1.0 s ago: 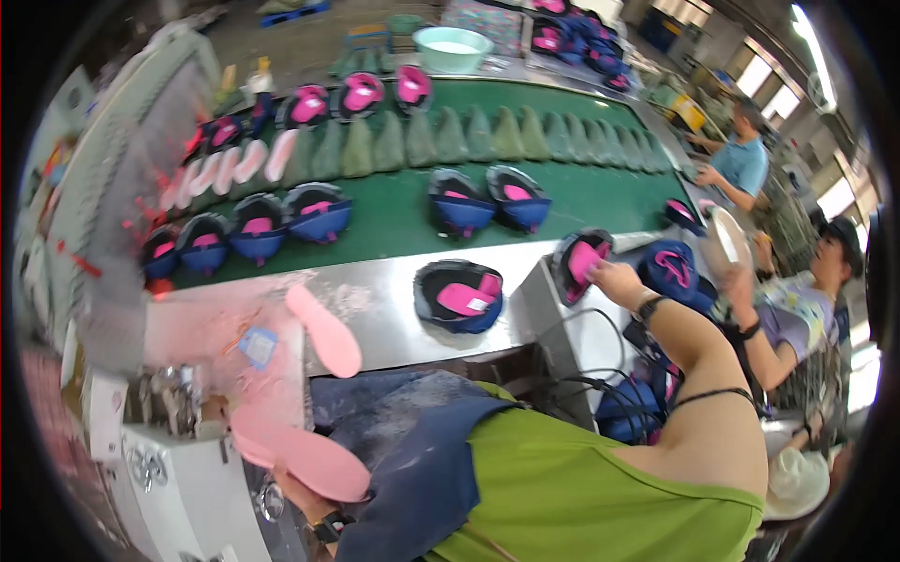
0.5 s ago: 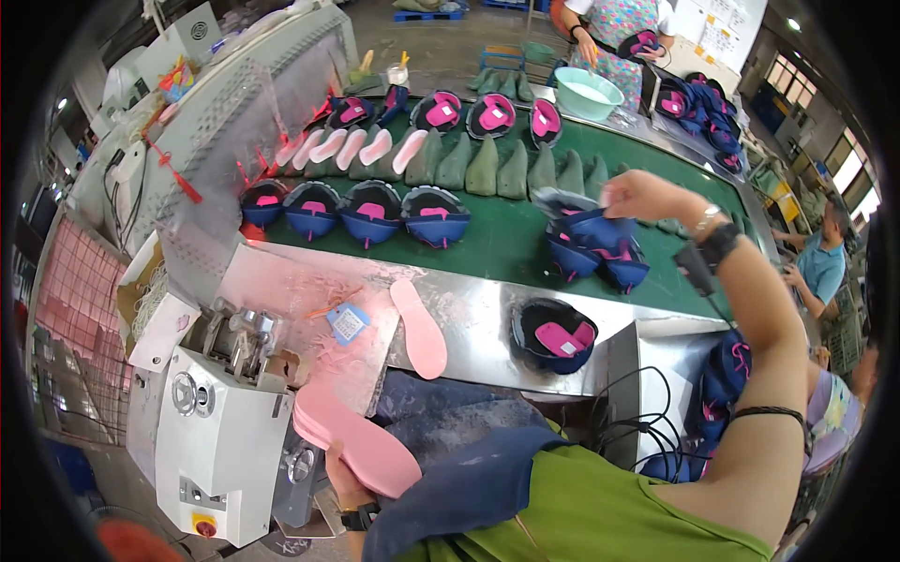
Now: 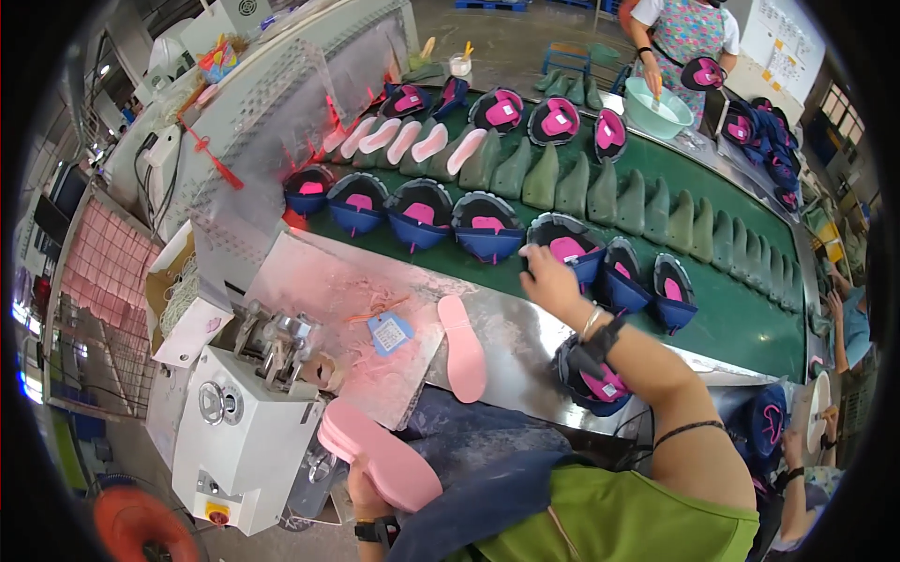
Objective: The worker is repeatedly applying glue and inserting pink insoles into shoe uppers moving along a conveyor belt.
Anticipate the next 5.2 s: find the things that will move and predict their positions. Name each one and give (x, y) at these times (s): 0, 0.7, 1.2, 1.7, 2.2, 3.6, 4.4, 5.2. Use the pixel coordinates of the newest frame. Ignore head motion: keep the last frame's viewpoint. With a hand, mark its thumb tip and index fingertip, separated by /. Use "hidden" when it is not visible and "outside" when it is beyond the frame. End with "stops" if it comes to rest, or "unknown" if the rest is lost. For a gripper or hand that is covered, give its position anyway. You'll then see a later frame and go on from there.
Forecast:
navy shoe upper with pink lining: (565, 246) (546, 249) stops
stack of pink insoles: (380, 454) (379, 448) (377, 470) (374, 474) (377, 470) (389, 464) (396, 486) (390, 482)
pink insole: hidden (380, 412) (316, 328) (313, 323) (403, 202) (480, 144) stops
pink insole: hidden hidden hidden hidden hidden (388, 469) (304, 338) (387, 209)
left hand: (359, 454)/(375, 437) (369, 441)/(375, 425) (368, 468)/(372, 447) (365, 480)/(370, 460) (363, 474)/(371, 463) (390, 452)/(379, 432) (391, 487)/(387, 466) (379, 486)/(373, 465)
right hand: (524, 279)/(525, 262) (390, 401)/(389, 386) (332, 338)/(335, 314) (330, 332)/(348, 333) (400, 228)/(407, 230) (413, 449)/(407, 429) (370, 338)/(371, 315) (395, 238)/(396, 244)

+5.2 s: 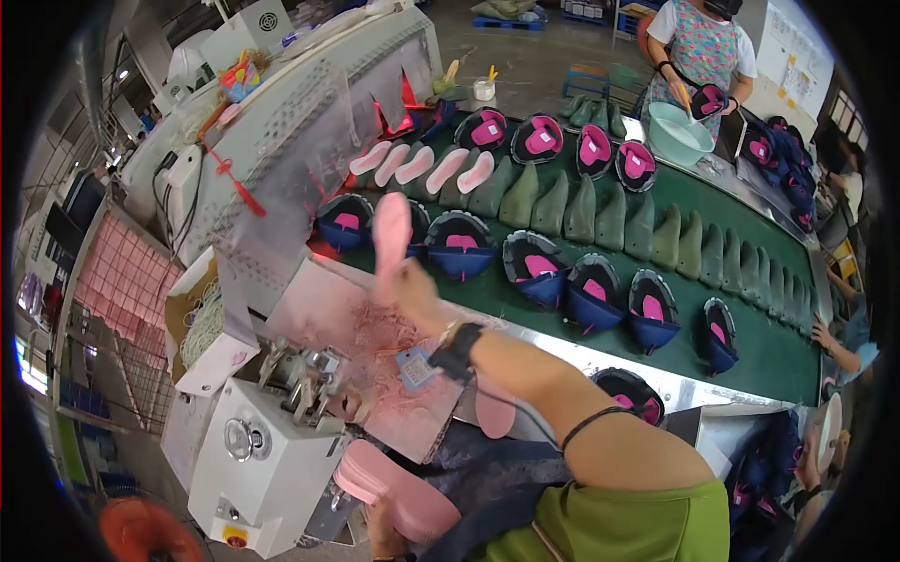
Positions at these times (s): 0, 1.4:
pink insole: (390, 249) (489, 195)
left hand: (387, 496)/(381, 477) (400, 498)/(407, 483)
right hand: (397, 269)/(398, 274) (368, 367)/(368, 346)

